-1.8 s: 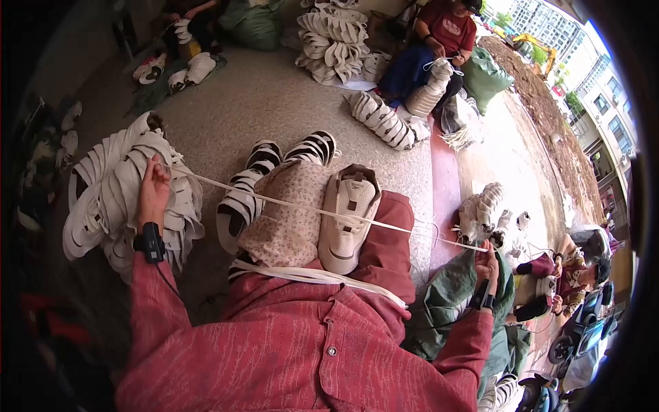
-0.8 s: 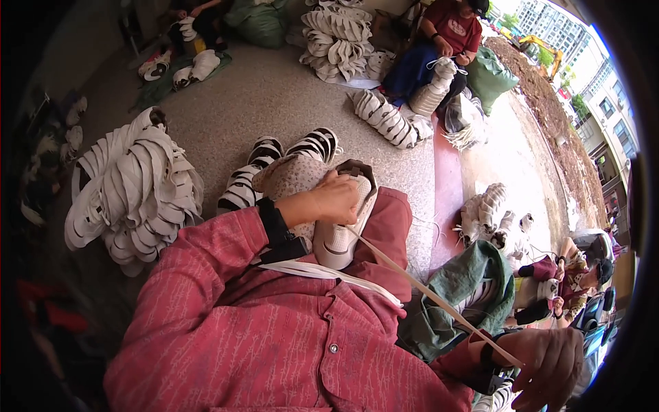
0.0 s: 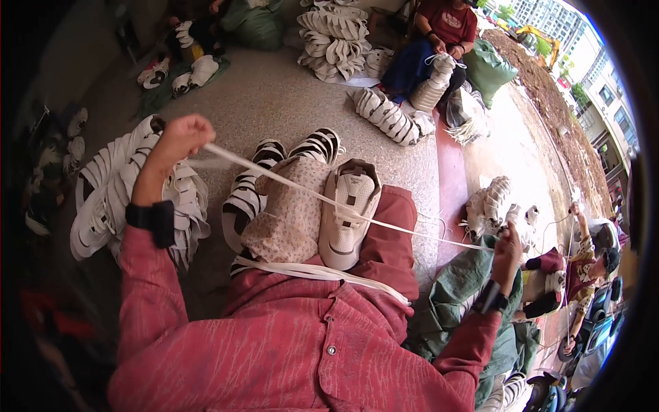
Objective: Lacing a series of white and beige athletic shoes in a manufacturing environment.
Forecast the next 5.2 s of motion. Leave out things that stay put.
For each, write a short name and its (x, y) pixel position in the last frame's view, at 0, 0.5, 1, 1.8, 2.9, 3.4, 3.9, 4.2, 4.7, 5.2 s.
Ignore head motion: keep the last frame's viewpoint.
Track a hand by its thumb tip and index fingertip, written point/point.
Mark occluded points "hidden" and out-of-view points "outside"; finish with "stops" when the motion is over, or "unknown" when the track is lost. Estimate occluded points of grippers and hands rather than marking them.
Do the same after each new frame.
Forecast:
flat white shoelace: (350, 212) (361, 218) (365, 221) (360, 215) (356, 211) (360, 214) (360, 216) stops
left hand: (212, 138)/(208, 134) (364, 206)/(366, 202) (366, 214)/(369, 211) (317, 104)/(316, 103) (336, 188)/(332, 181) (353, 204)/(353, 192) (366, 197)/(350, 196) (363, 197)/(352, 199) (368, 194)/(357, 199) (367, 195)/(359, 199)
right hand: (513, 226)/(510, 220) (379, 222)/(377, 222) (380, 222)/(379, 221) (378, 214)/(379, 205) (375, 217)/(375, 222) (394, 204)/(389, 218) (385, 218)/(380, 217) (381, 219)/(374, 220) (378, 221)/(377, 220) (382, 224)/(374, 220)

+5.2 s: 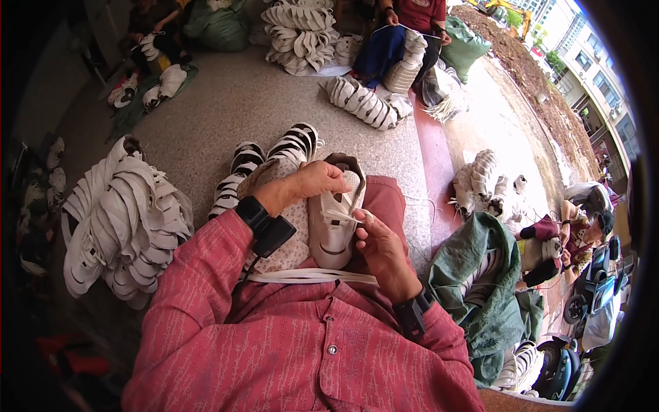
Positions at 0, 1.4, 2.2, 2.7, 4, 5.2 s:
flat white shoelace: (343, 215) (341, 205) (341, 206) (340, 206) (332, 206) (332, 215)
left hand: (350, 189)/(342, 194) (329, 142)/(324, 153) (334, 149)/(341, 155) (322, 125)/(329, 132) (112, 192)/(117, 183) (318, 203)/(314, 203)
right hand: (370, 217)/(361, 213) (360, 212)/(360, 208) (359, 213)/(363, 204) (358, 213)/(356, 198) (423, 225)/(421, 219) (334, 216)/(334, 212)

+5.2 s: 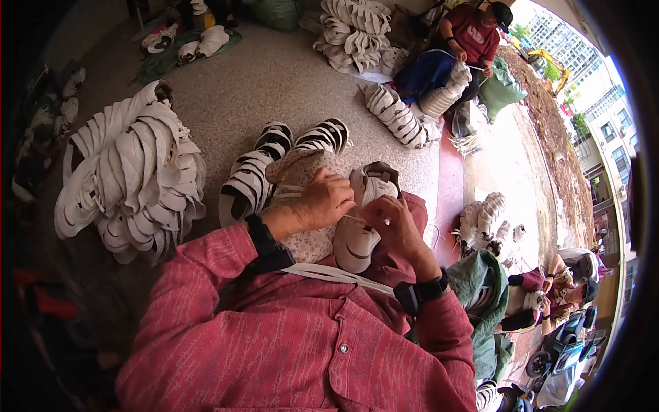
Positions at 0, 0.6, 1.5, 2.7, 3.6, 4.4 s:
flat white shoelace: (355, 218) (360, 215) (377, 218) (363, 214) (376, 217) (365, 216)
left hand: (352, 204)/(347, 203) (351, 208)/(373, 183) (367, 219)/(359, 205) (375, 183)/(368, 172) (365, 204)/(380, 178) (368, 207)/(382, 183)
right hand: (365, 221)/(366, 217) (370, 209)/(370, 202) (419, 189)/(411, 192) (523, 287)/(512, 279) (519, 280)/(515, 270) (384, 213)/(386, 210)

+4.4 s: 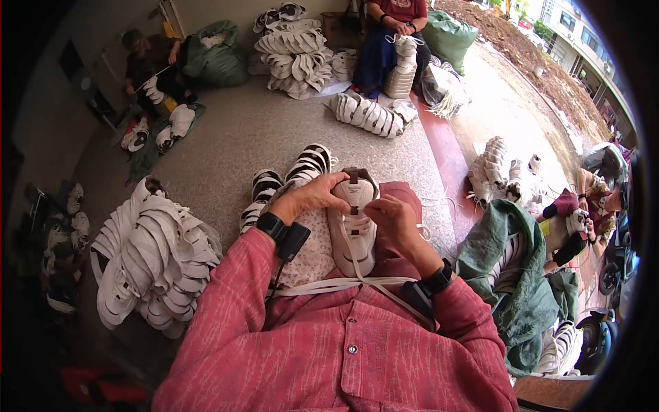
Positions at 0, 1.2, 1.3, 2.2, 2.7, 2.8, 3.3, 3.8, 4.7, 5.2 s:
left hand: (350, 213)/(357, 186) (357, 191)/(361, 181) (356, 191)/(360, 180) (233, 207)/(233, 197) (343, 224)/(353, 218) (343, 219)/(350, 214) (150, 184)/(166, 180) (96, 326)/(106, 324) (343, 209)/(342, 206) (343, 208)/(341, 208)
right hand: (369, 212)/(369, 208) (358, 212)/(350, 201) (358, 213)/(349, 201) (377, 185)/(375, 179) (351, 197)/(351, 189) stops

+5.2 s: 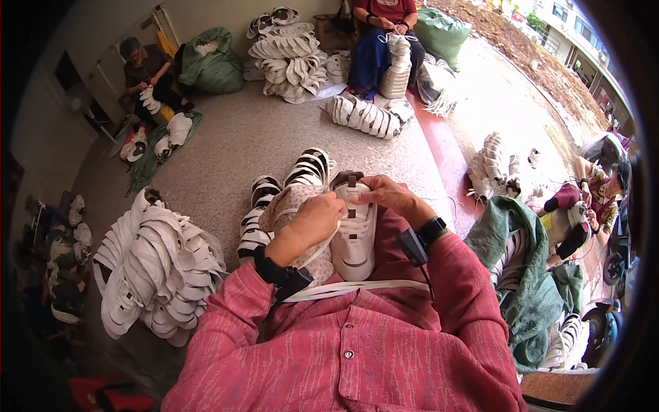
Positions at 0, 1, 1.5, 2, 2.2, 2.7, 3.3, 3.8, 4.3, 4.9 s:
left hand: (341, 212)/(340, 213) (338, 207)/(338, 206) (339, 210)/(338, 208) (343, 209)/(343, 208) (343, 214)/(342, 212) (340, 215)/(338, 214) (343, 212)/(342, 212) (347, 212)/(347, 211) (347, 213)/(348, 200) (347, 216)/(352, 181)
right hand: (353, 200)/(348, 195) (355, 199)/(349, 195) (355, 199)/(348, 195) (354, 199)/(349, 195) (354, 199)/(349, 195) (354, 199)/(349, 195) (360, 214)/(351, 201) (363, 214)/(350, 200) (363, 215)/(352, 202) (377, 207)/(377, 199)

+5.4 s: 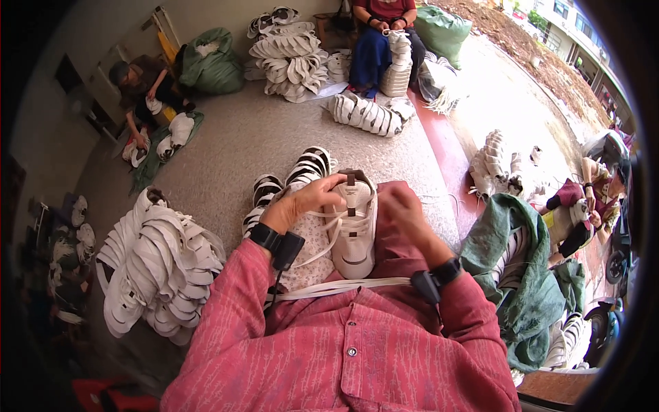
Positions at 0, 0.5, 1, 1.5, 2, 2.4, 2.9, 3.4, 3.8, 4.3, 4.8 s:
left hand: (343, 204)/(350, 182) (346, 194)/(351, 182) (360, 201)/(364, 198) (358, 213)/(359, 207) (359, 213)/(359, 208) (359, 214)/(360, 207) (361, 213)/(362, 207) (345, 195)/(345, 193) (224, 130)/(222, 132) (287, 184)/(286, 173) (344, 203)/(336, 197)
right hand: (385, 197)/(383, 199) (509, 196)/(510, 204) (423, 187)/(419, 193) (379, 215)/(378, 215) (377, 206)/(376, 208) (375, 212)/(373, 217) (376, 211)/(373, 217) (378, 207)/(365, 195) (381, 201)/(366, 195) (380, 212)/(376, 207) (375, 214)/(366, 194)

